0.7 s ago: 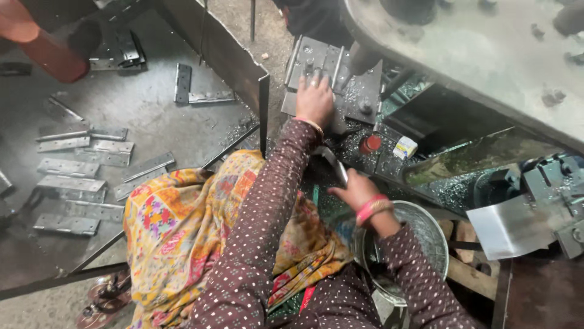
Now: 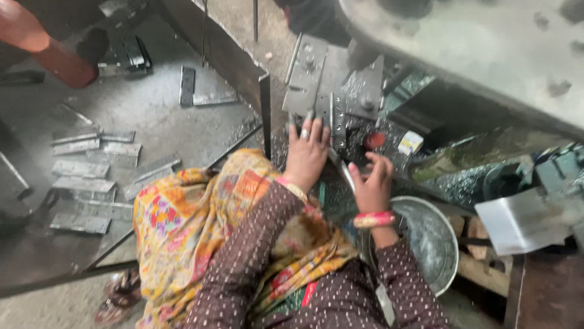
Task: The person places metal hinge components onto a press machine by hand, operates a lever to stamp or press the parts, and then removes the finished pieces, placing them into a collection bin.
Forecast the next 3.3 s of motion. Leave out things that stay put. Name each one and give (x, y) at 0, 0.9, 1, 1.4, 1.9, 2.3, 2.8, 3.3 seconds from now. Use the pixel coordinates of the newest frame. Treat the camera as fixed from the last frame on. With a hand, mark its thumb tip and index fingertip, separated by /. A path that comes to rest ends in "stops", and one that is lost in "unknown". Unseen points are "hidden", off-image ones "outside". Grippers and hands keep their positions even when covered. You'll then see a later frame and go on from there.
steel hinge: (328, 122) (306, 108) (321, 111) (319, 108) (323, 96) (324, 96) (323, 88) (305, 111)
metal lever handle: (343, 170) (334, 162) (334, 164) (331, 178) (333, 178) (336, 165) stops
left hand: (328, 141)/(325, 126) (319, 136)/(312, 109) (323, 127)/(323, 107) (323, 130)/(320, 114) (326, 109)/(321, 94) (327, 103)/(324, 94) (326, 104)/(325, 96) (319, 125)/(317, 113)
right hand: (350, 164)/(367, 152) (340, 175)/(354, 162) (339, 175)/(352, 162) (327, 200)/(342, 188) (329, 197)/(343, 187) (331, 190)/(349, 179) (329, 192)/(349, 181) (332, 195)/(342, 169)

